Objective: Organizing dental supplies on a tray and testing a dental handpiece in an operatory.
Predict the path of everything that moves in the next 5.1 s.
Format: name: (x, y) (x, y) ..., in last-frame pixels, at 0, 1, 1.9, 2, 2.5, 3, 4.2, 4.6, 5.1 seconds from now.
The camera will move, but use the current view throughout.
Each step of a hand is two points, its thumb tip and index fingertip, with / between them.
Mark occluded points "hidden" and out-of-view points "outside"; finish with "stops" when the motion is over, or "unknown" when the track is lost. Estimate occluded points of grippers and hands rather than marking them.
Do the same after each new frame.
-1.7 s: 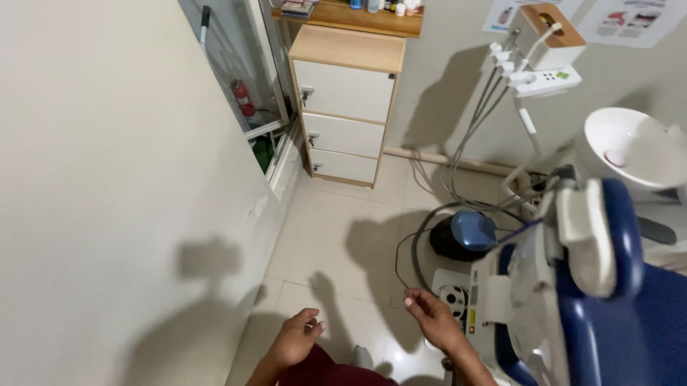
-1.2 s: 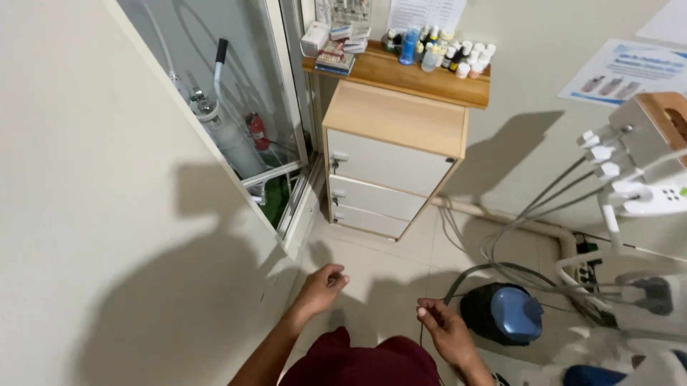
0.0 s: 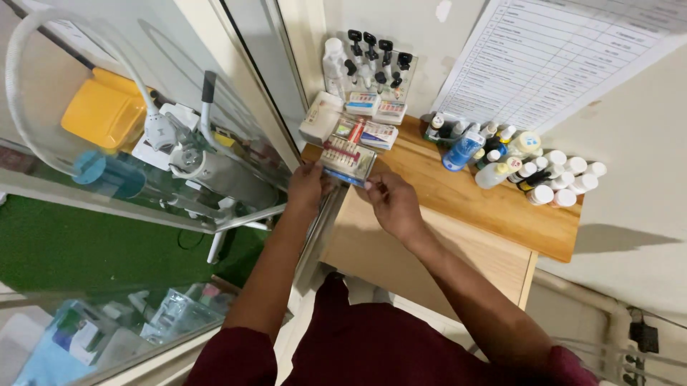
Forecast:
small white box: (321, 117) (321, 117) (328, 120) (330, 120) (329, 120) (328, 119) (355, 106) (352, 112) (352, 112)
flat clear case with blue edge: (348, 163) (348, 158) (348, 158) (348, 158) (348, 158) (348, 158) (361, 169) (352, 168) (315, 153)
red strip of dental burs: (342, 153) (344, 149) (344, 149) (344, 149) (344, 149) (344, 149) (361, 160) (351, 159) (317, 146)
clear acrylic organizer with syringes: (374, 99) (374, 99) (376, 107) (377, 109) (387, 110) (398, 111) stops
left hand: (320, 163)/(321, 164) (326, 140)/(308, 114) (333, 139)/(322, 103) (335, 140)/(325, 109) (334, 138)/(322, 109) (334, 138)/(320, 105) (357, 129)/(345, 103) (323, 168)/(314, 170) (310, 166)/(299, 155)
right hand: (370, 186)/(372, 183) (394, 153)/(398, 147) (382, 161)/(384, 156) (383, 161)/(386, 157) (388, 163)/(392, 158) (396, 162)/(399, 156) (368, 207)/(376, 177) (369, 210)/(368, 177) (327, 190)/(323, 163)

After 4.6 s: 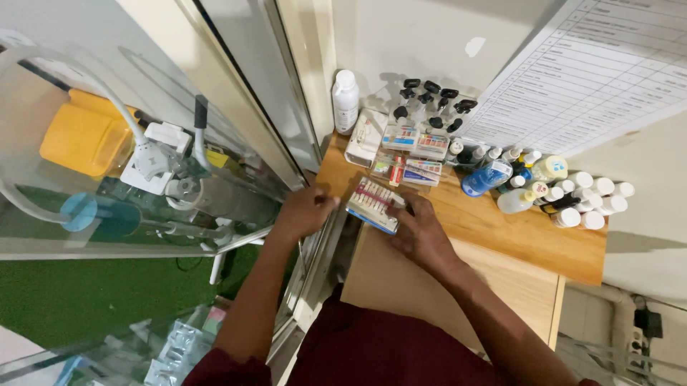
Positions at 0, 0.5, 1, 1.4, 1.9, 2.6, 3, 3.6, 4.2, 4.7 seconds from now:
white spray can: (345, 102) (345, 102) (345, 102) (345, 102) (345, 102) (345, 102) (345, 102) (337, 110) (450, 183) (495, 219)
flat clear case with blue edge: (375, 206) (331, 188) (327, 185) (330, 185) (331, 186) (331, 188) (325, 195) stops
red strip of dental burs: (374, 197) (332, 181) (328, 177) (324, 185) (385, 207) (401, 196) (401, 213) stops
left hand: (337, 198)/(327, 199) (322, 197)/(309, 184) (313, 194)/(308, 177) (316, 191)/(311, 177) (315, 189)/(313, 176) (319, 195)/(314, 177) (312, 203)/(313, 189) (318, 201)/(313, 188) (312, 200)/(309, 188) (311, 201)/(314, 191)
right hand: (391, 242)/(389, 210) (345, 224)/(339, 196) (342, 219)/(340, 199) (338, 217)/(335, 198) (400, 232)/(399, 220) (375, 228)/(377, 212) (346, 195)/(345, 177) (334, 85)/(346, 68) (469, 174)/(484, 141) (504, 216)/(519, 197)

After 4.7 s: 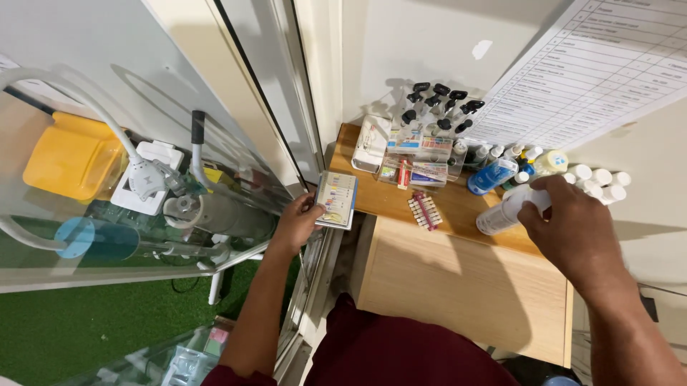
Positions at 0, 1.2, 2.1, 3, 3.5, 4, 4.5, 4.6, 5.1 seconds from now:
white spray can: (513, 210) (522, 212) (522, 212) (506, 215) (434, 187) (362, 146) (370, 149) (369, 148) (369, 142)
small white box: (371, 143) (370, 134) (359, 119) (341, 116) stops
flat clear case with blue edge: (336, 199) (339, 202) (340, 202) (347, 189) (350, 182) (352, 184) (348, 179) (349, 177) (351, 168)
left hand: (322, 207)/(323, 197) (325, 209)/(324, 197) (327, 209)/(327, 197) (334, 197)/(326, 183) (364, 208)/(340, 168) (368, 214)/(344, 173) (362, 210)/(335, 170) (361, 205)/(335, 167) (373, 202)/(341, 161)
right hand: (524, 206)/(537, 186) (346, 160)/(334, 136) (355, 149)/(350, 131) (505, 224)/(514, 196) (444, 209)/(439, 171) (371, 154)/(357, 123) (382, 150)/(364, 130) (381, 149)/(364, 128) (379, 149)/(368, 119)

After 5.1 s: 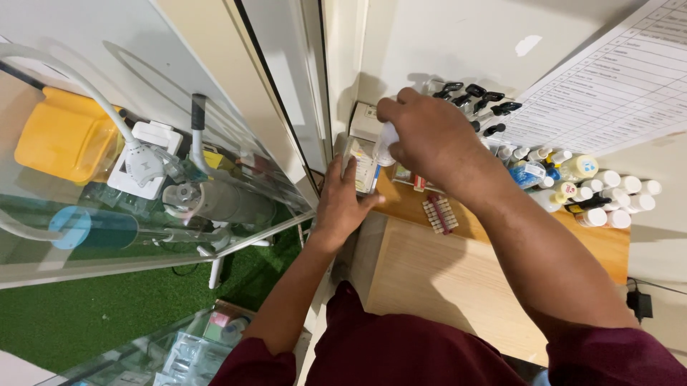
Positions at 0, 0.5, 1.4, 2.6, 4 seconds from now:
white spray can: (386, 145) (373, 96) (367, 87) (369, 91) (375, 87)
red strip of dental burs: (440, 214) (440, 214) (440, 214) (440, 214) (426, 216)
left hand: (383, 202)/(351, 157) (380, 201)/(352, 159) (381, 202)/(354, 159) (382, 203)/(355, 158) (399, 210)/(383, 193)
right hand: (398, 153)/(386, 119) (382, 102)/(371, 65) (373, 90)/(370, 47) (379, 72)/(371, 50) (441, 235)/(445, 228)

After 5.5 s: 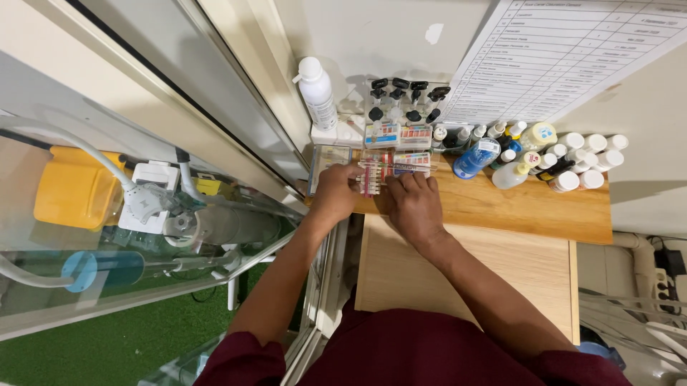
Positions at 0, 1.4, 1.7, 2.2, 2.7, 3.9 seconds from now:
left hand: (358, 188)/(362, 172) (377, 188)/(371, 179) (376, 189)/(372, 181) (376, 196)/(378, 170) (383, 188)/(376, 169) (423, 248)/(421, 239)
right hand: (383, 195)/(387, 180) (385, 190)/(388, 175) (386, 189)/(389, 176) (385, 194)/(390, 174) (412, 181)/(429, 163) (441, 235)/(448, 229)

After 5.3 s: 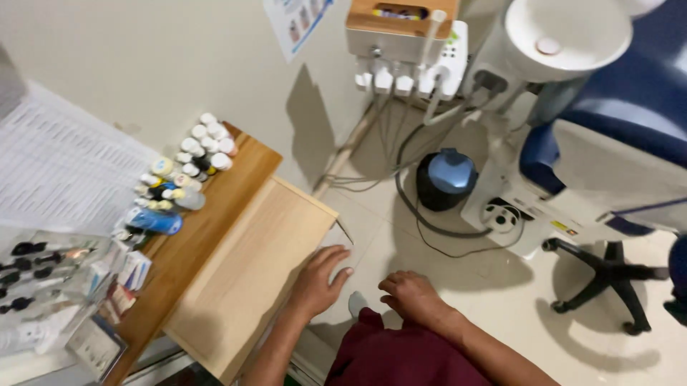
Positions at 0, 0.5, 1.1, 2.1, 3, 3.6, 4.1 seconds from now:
blue rolling stool with black backrest: (676, 270) (676, 270) (676, 270) (676, 270) (676, 270) (669, 261) (641, 259)
left hand: (350, 271)/(346, 255) (526, 356)/(533, 339) (536, 324)/(531, 309) (587, 377)/(565, 355) outside outside outside
right hand: (385, 300)/(382, 289) (551, 353)/(549, 337) outside outside outside outside outside

